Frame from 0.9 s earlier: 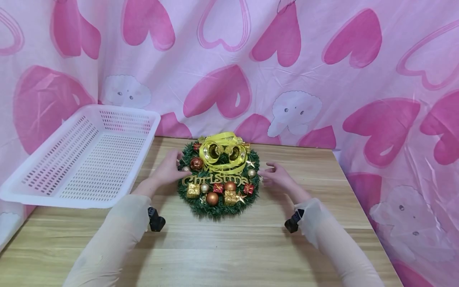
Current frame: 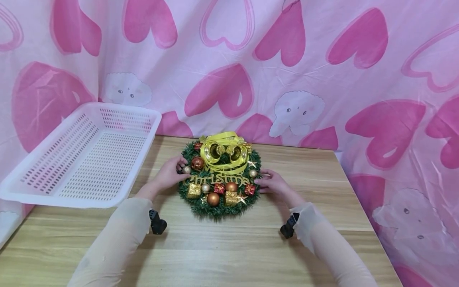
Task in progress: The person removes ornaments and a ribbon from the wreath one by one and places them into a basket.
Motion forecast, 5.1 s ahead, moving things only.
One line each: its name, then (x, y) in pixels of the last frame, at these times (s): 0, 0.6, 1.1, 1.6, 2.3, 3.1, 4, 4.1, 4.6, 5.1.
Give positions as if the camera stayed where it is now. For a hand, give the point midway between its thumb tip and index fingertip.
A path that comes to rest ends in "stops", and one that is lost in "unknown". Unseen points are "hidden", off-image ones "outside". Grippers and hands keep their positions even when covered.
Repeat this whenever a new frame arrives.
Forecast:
small gold ball ornament: (186, 170) (187, 170) (187, 166) (185, 164) (186, 160) (182, 151) (174, 142) (173, 141) (165, 138) (151, 132)
left hand: (188, 171) (188, 172) (187, 168) (186, 166) (186, 162) (184, 152) (176, 143) (174, 142) (166, 138) (151, 133)

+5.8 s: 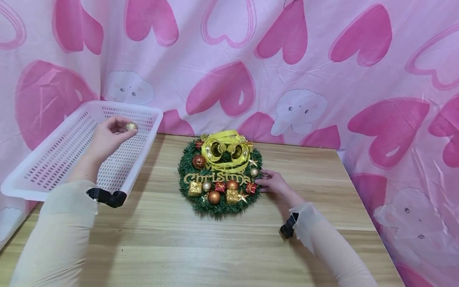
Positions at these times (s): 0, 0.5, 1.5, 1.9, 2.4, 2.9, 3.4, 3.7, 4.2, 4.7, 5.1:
small gold ball ornament: (132, 127) (122, 131) (120, 142) (126, 149) (114, 185) stops
left hand: (132, 128) (122, 132) (123, 141) (128, 148) (130, 145) (140, 136) (154, 135) (164, 136) (176, 140) (186, 144) (192, 149)

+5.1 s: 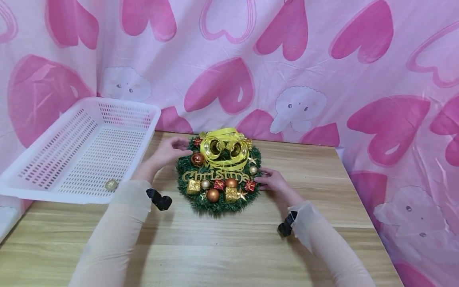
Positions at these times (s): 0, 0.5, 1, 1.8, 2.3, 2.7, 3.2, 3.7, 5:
shiny copper ball ornament: (197, 159) (197, 159) (197, 159) (197, 159) (197, 155) (197, 151) (195, 147) (191, 143) (178, 135)
left hand: (190, 147) (195, 152) (199, 156) (199, 160) (198, 155) (198, 152) (197, 147) (193, 143) (180, 133)

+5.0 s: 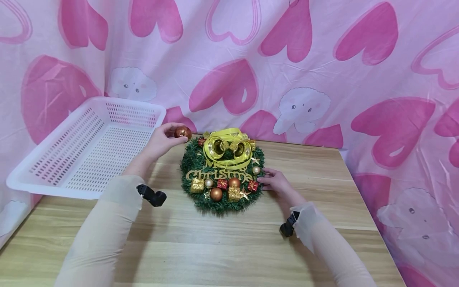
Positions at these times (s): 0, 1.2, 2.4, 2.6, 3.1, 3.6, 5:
shiny copper ball ornament: (183, 134) (148, 125) (124, 130) (122, 132) (119, 135) (125, 150) (120, 163)
left hand: (185, 132) (149, 122) (126, 128) (124, 129) (121, 134) (127, 149) (161, 132)

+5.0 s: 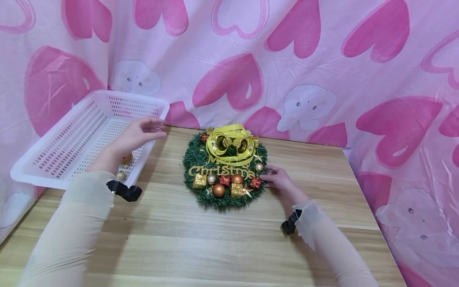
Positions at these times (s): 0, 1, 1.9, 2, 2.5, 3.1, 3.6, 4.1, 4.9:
small matte gold ball ornament: (212, 179) (212, 179) (212, 179) (212, 179) (212, 179) (212, 178) (212, 178) (214, 173) (211, 165)
left hand: (164, 127) (192, 141) (208, 164) (210, 165) (215, 172) (215, 177) (216, 179) (217, 174) (213, 166)

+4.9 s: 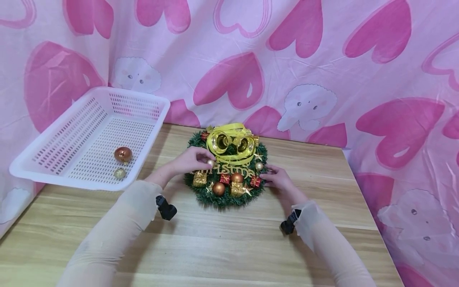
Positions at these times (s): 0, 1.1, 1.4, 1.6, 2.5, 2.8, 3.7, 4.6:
small matte gold ball ornament: (211, 163) (206, 163) (205, 160) (204, 158) (189, 143) (180, 138) (146, 128) (130, 136)
left hand: (213, 165) (209, 163) (207, 161) (206, 159) (192, 141) (184, 137) (148, 126) (132, 134)

